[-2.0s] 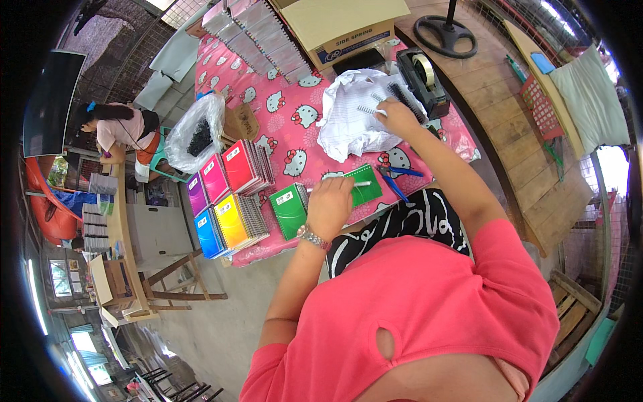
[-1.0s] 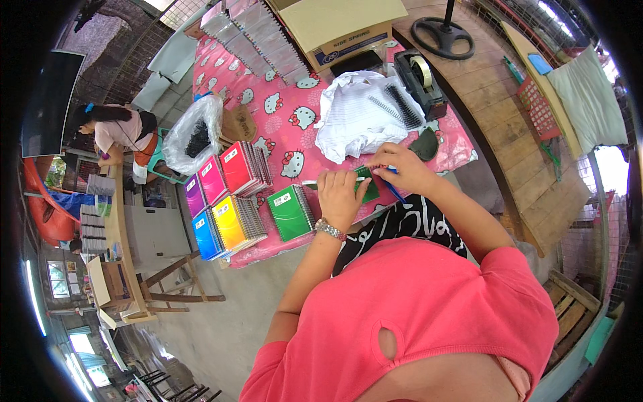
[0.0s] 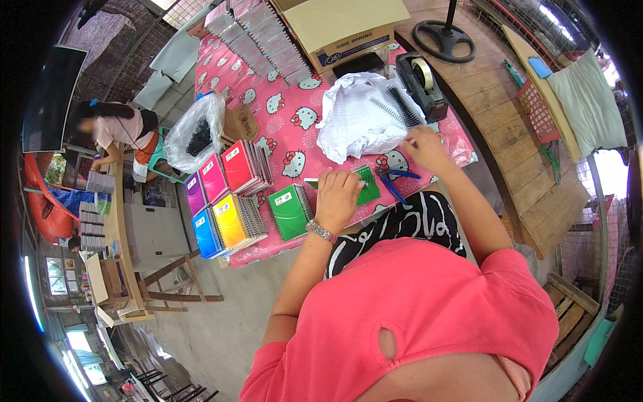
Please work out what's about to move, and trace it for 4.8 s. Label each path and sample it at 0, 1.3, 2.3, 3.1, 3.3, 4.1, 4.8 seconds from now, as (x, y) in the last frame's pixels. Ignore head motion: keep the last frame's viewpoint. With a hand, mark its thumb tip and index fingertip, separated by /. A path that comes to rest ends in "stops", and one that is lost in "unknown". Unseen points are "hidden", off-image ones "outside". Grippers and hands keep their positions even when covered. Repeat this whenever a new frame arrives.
green notebook: (337, 182) (344, 188) (349, 181) (349, 175) (350, 174) (290, 216) (290, 212)
blue-handled pliers: (393, 180) (393, 180) (393, 180) (360, 195) (342, 203) (393, 191) (400, 189)
dark green pad: (418, 142) (374, 167) (396, 148) (416, 149) stops
black spiral coil: (374, 181) (360, 186) (347, 176) (344, 169) (344, 168) (303, 210) (303, 209)
left hand: (361, 189)/(356, 178) (359, 194)/(346, 180) (334, 187)/(327, 179) (328, 189)/(324, 179) (326, 192)/(323, 181) (281, 193)/(280, 185) (288, 213)/(273, 199)
right hand: (398, 149)/(402, 142) (378, 181)/(359, 174) (390, 163)/(389, 151) (372, 208)/(369, 174) (355, 218)/(346, 188) (385, 169)/(383, 148) (386, 111)/(385, 99)

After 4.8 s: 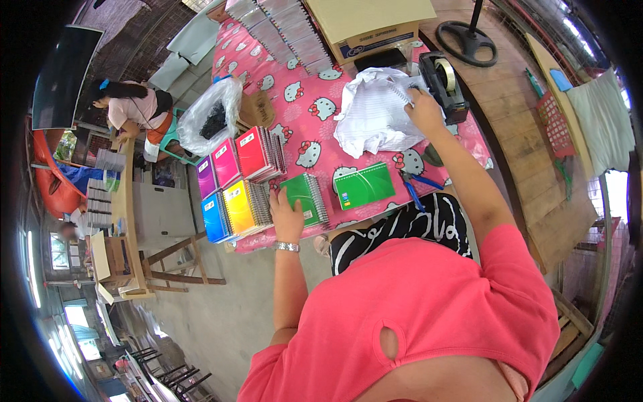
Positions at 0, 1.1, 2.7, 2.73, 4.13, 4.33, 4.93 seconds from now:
green notebook: (364, 186) (366, 188) (373, 174) (373, 174) (375, 180) (373, 179) (382, 181)
dark green pad: (432, 156) (432, 156) (432, 156) (432, 156) (400, 177) (403, 172) (392, 173)
black spiral coil: (403, 96) (398, 206) (403, 176) (403, 176) (384, 184) stops
left hand: (300, 201)/(286, 185) (367, 161)/(354, 175) (383, 183)/(377, 175) (383, 183)/(377, 174) (378, 193)/(371, 179) stops
right hand: (409, 107)/(409, 95) (396, 197)/(394, 204) (401, 181)/(395, 170) (401, 182)/(395, 171) (404, 185)/(389, 178) (410, 180)/(389, 176) (400, 179)/(385, 173)

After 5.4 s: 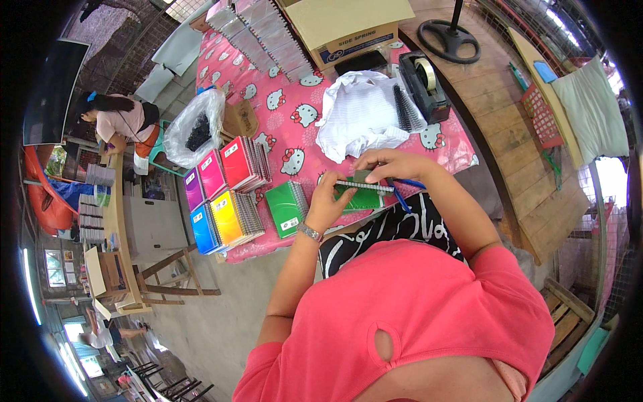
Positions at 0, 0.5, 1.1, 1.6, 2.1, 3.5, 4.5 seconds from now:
green notebook: (362, 186) (355, 178) (353, 176) (352, 177) (306, 181) (285, 209) (285, 209)
green notebook: (362, 199) (362, 199) (362, 199) (362, 199) (362, 199) (346, 194) (339, 185)
blue-handled pliers: (402, 190) (402, 190) (397, 180) (341, 212) (375, 185) (392, 192) (392, 192)
dark green pad: (364, 175) (411, 155) (425, 155) stops
black spiral coil: (364, 185) (352, 173) (347, 170) (347, 171) (289, 180) (297, 204) (297, 204)
black spiral coil: hidden hidden hidden hidden hidden (374, 151) (383, 182)
left hand: (352, 190)/(344, 179) (338, 187)/(334, 179) (332, 189)/(327, 183) (332, 191)/(329, 183) (296, 206)/(290, 197) (355, 210)/(361, 199) (363, 190)/(356, 183)
right hand: (372, 179)/(357, 174) (410, 167)/(411, 151) (399, 191)/(402, 167) (357, 220)/(346, 193) (376, 194)/(374, 175) (389, 156)/(385, 145) (389, 187)/(384, 179)

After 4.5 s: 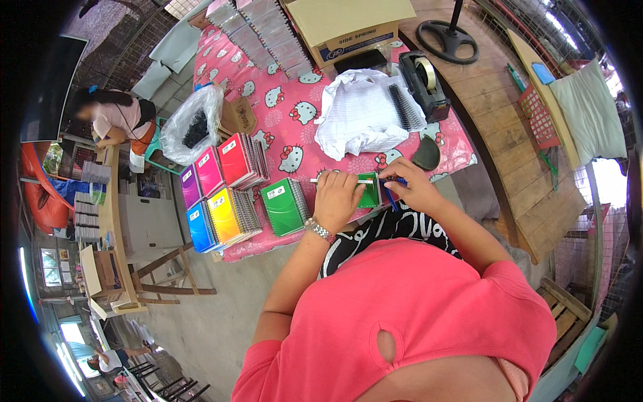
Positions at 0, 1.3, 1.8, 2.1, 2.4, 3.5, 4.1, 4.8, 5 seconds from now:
green notebook: (342, 181) (344, 188) (351, 189) (351, 191) (350, 192) (346, 174) (347, 170) (348, 170) (336, 171)
blue-handled pliers: (393, 191) (393, 191) (393, 191) (393, 191) (393, 191) (393, 191) (395, 173) (356, 207) (372, 197)
dark green pad: (426, 154) (407, 161) (378, 175) (367, 188) (354, 193) (419, 158) (425, 153) stops
black spiral coil: (383, 180) (366, 192) (368, 190) (367, 191) (365, 191) (345, 169) (345, 164) (346, 166) (329, 166)
left hand: (362, 188)/(355, 181) (360, 196)/(352, 185) (368, 199)/(358, 185) (371, 199)/(360, 184) (370, 198)/(358, 183) (334, 186)/(331, 178) (332, 185)/(328, 176) (330, 192)/(327, 177) (316, 192)/(311, 180)
right hand: (388, 185)/(383, 177) (408, 175)/(399, 165) (389, 185)/(374, 179) (391, 185)/(374, 179) (391, 184)/(373, 180) (420, 165)/(424, 144) (397, 187)/(402, 163) (360, 207)/(348, 199) (369, 203)/(360, 190)

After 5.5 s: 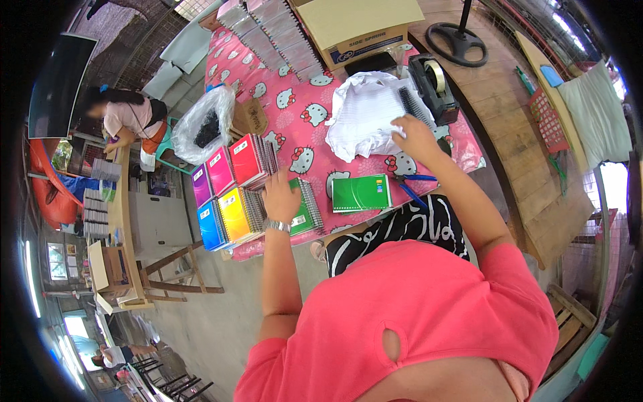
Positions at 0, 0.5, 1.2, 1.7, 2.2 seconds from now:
green notebook: (361, 193) (361, 193) (364, 186) (365, 179) (358, 180)
black spiral coil: hidden hidden (397, 128) (396, 175) (387, 184)
left hand: (293, 189)/(287, 172) (297, 211)/(285, 192) (367, 199)/(368, 189) (373, 189)/(368, 181) (373, 189)/(370, 182)
right hand: (395, 136)/(396, 125) (407, 109)/(410, 100) (412, 136)/(407, 122) (396, 182)/(391, 172) (396, 187)/(389, 179)

